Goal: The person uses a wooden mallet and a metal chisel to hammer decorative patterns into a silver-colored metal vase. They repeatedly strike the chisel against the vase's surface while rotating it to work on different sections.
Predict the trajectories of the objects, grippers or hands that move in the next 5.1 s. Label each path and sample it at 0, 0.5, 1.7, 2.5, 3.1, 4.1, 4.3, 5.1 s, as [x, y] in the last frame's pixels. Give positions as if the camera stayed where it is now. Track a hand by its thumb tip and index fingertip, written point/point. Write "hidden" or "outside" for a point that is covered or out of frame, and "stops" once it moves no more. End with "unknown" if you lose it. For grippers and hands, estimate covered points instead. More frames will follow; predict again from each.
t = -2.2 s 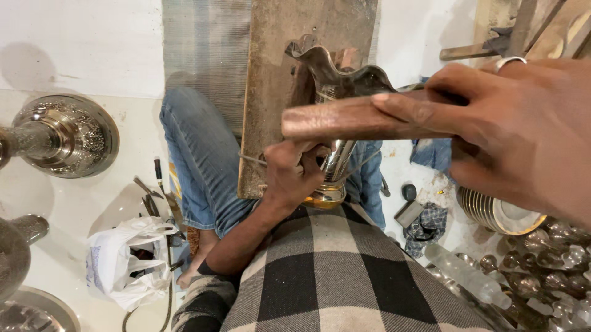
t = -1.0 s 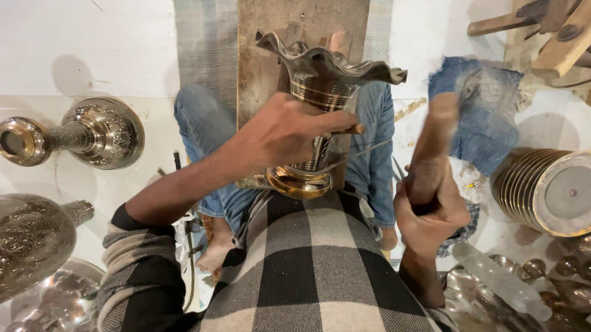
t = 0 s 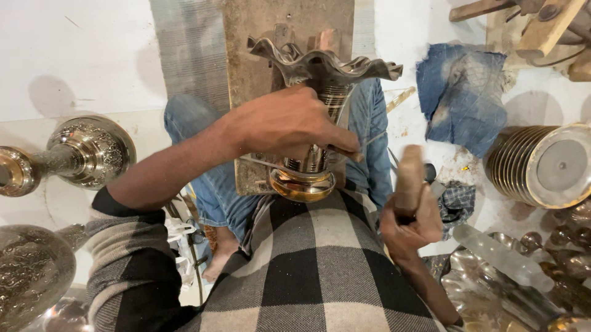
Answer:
wooden mallet stick: [408, 183] [454, 135] [399, 70] [370, 122] [379, 155] [380, 178] [380, 177] [434, 140]
thin metal chisel: [342, 150] [331, 131] [314, 125] [315, 128] [354, 145] [351, 158] [349, 156] [343, 129]
left hand: [315, 127]/[356, 144] [316, 135]/[343, 121] [296, 134]/[314, 103] [304, 129]/[332, 115] [326, 119]/[370, 133] [334, 136]/[360, 152] [330, 143]/[357, 154] [323, 133]/[353, 121]
right hand: [392, 198]/[414, 181] [446, 169]/[465, 148] [415, 138]/[412, 75] [401, 159]/[409, 117] [365, 180]/[391, 153] [376, 176]/[401, 168] [377, 177]/[401, 169] [423, 169]/[444, 138]

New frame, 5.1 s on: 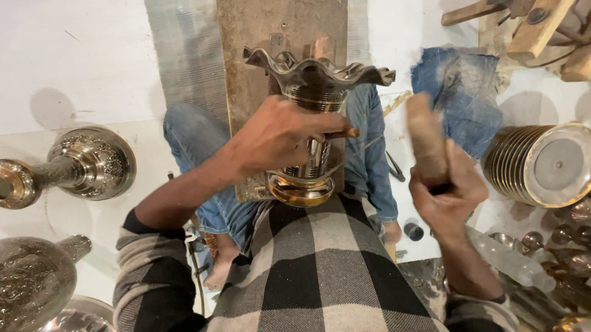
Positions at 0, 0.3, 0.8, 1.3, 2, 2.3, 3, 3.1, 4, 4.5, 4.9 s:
wooden mallet stick: [428, 143] [399, 117] [361, 89] [448, 93] [431, 172] [459, 168] [395, 106] [394, 74] [308, 64] [389, 55] [420, 124]
thin metal chisel: [339, 135] [322, 120] [299, 125] [329, 127] [350, 142] [347, 140] [312, 120] [302, 119] [285, 126] [301, 124] [327, 133]
left hand: [319, 139]/[348, 127] [303, 137]/[329, 110] [289, 129]/[296, 112] [307, 135]/[334, 118] [315, 125]/[360, 133] [314, 126]/[357, 131] [304, 132]/[316, 106] [297, 124]/[307, 103] [281, 130]/[281, 113] [297, 124]/[303, 100] [306, 140]/[332, 121]
right hand: [418, 171]/[437, 140] [445, 156]/[444, 102] [448, 125]/[387, 75] [444, 151]/[438, 103] [419, 189]/[435, 171] [423, 178]/[438, 162] [438, 147]/[420, 99] [446, 139]/[417, 62] [414, 87]/[334, 32] [425, 129]/[402, 51] [440, 175]/[424, 131]

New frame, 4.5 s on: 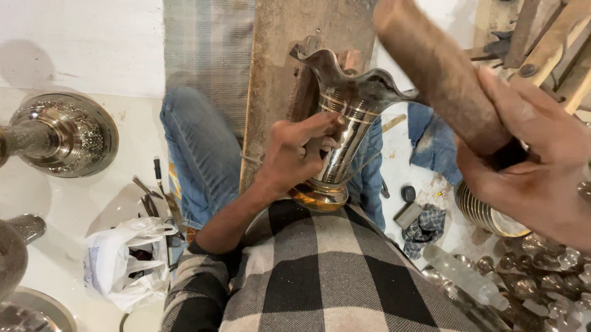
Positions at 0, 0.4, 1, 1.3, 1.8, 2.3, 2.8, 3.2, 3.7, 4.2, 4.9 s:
wooden mallet stick: [445, 81] [441, 147] [419, 222] [418, 180] [412, 146] [426, 138] [402, 112] [394, 100] [347, 74] [358, 98] [400, 98]
thin metal chisel: [333, 129] [354, 142] [355, 173] [342, 132] [351, 135] [348, 131] [327, 122] [313, 121] [317, 126] [317, 131] [327, 132]
left hand: [327, 129]/[343, 107] [330, 145]/[363, 131] [334, 148]/[364, 174] [336, 145]/[354, 122] [326, 136]/[360, 123] [325, 133]/[356, 119] [322, 133]/[340, 111] [304, 135]/[319, 105] [309, 136]/[311, 106] [309, 134]/[317, 115] [319, 142]/[336, 122]
right hand: [459, 151]/[465, 81] [450, 195]/[449, 154] [413, 214]/[424, 209] [393, 204]/[415, 182] [412, 184]/[436, 153] [447, 172]/[460, 129] [462, 148]/[440, 99] [469, 120]/[408, 68] [448, 100]/[377, 50] [455, 122]/[383, 77] [471, 145]/[428, 94]

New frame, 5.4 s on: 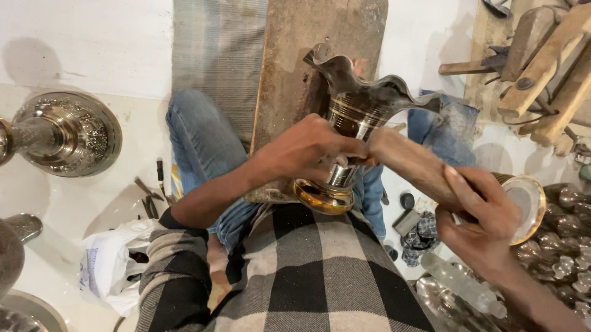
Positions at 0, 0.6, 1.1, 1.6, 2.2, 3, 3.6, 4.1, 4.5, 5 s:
wooden mallet stick: [418, 171] [398, 215] [396, 160] [407, 111] [399, 107] [405, 118] [413, 207] [397, 229] [417, 206] [386, 109]
thin metal chisel: [357, 161] [352, 175] [341, 131] [335, 131] [327, 131] [338, 144] [369, 189] [363, 197] [340, 154] [329, 142]
left hand: [336, 157]/[368, 152] [345, 159]/[367, 179] [324, 138]/[340, 118] [322, 133]/[341, 114] [317, 140]/[332, 121] [337, 148]/[348, 137] [353, 166]/[385, 187] [355, 176]/[364, 191] [336, 150]/[357, 142] [324, 145]/[330, 127]
right hand: [443, 199]/[459, 172] [422, 220]/[426, 218] [417, 195]/[429, 158] [464, 159]/[433, 112] [475, 139]/[427, 90] [429, 166]/[430, 113] [393, 226]/[409, 213] [400, 234]/[423, 240] [397, 216]/[422, 199] [414, 151]/[418, 105]

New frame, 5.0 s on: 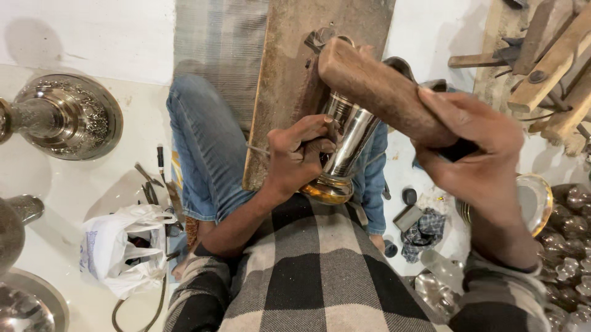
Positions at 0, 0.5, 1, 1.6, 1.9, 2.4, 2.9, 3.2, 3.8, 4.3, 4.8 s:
wooden mallet stick: [390, 97] [394, 107] [425, 169] [405, 216] [434, 177] [376, 73] [371, 78] [361, 62] [439, 134] [381, 193] [396, 232]
thin metal chisel: [330, 132] [339, 137] [367, 153] [363, 180] [324, 122] [322, 122] [319, 120] [321, 125] [358, 138] [366, 176] [362, 190]
left hand: [324, 136]/[331, 116] [331, 151]/[343, 122] [342, 153]/[373, 146] [345, 160]/[370, 180] [328, 140]/[334, 118] [314, 131]/[328, 111] [312, 133]/[327, 117] [315, 136]/[329, 117] [349, 150]/[368, 127] [355, 155]/[387, 181] [353, 165]/[373, 184]
right hand: [419, 144]/[424, 92] [457, 138]/[424, 88] [436, 199]/[451, 171] [414, 227]/[429, 217] [402, 201]/[427, 171] [432, 130]/[409, 62] [465, 103]/[396, 54] [458, 101]/[396, 41] [395, 164]/[407, 146] [370, 211]/[388, 194] [385, 218]/[409, 221]

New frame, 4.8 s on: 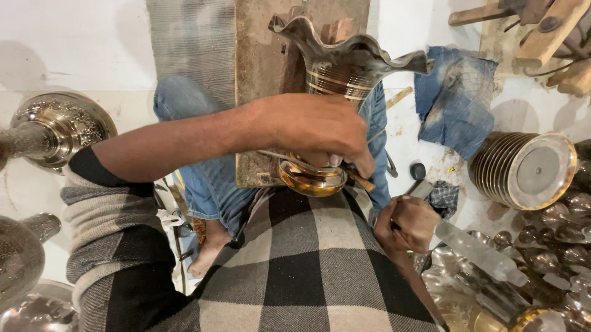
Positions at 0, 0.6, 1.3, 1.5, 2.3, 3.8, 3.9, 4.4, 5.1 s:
wooden mallet stick: [403, 217] [408, 151] [350, 77] [393, 77] [396, 190] [411, 180] [402, 169] [386, 179] [401, 170]
thin metal chisel: [358, 178] [329, 135] [313, 134] [323, 136] [352, 163] [363, 144] [364, 148] [360, 166] [354, 157]
left hand: [346, 153]/[369, 171] [319, 135]/[339, 121] [307, 134]/[312, 121] [311, 143]/[326, 126] [323, 151]/[364, 156] [326, 149]/[374, 139] [331, 146]/[380, 143] [349, 148]/[377, 163] [347, 150]/[377, 147]
right hand: [390, 202]/[415, 205] [404, 189]/[430, 151] [447, 122]/[402, 74] [444, 127]/[424, 68] [403, 216]/[426, 196] [353, 168]/[361, 163] [359, 169]/[365, 174] [365, 189]/[373, 188] [395, 188]/[406, 183]

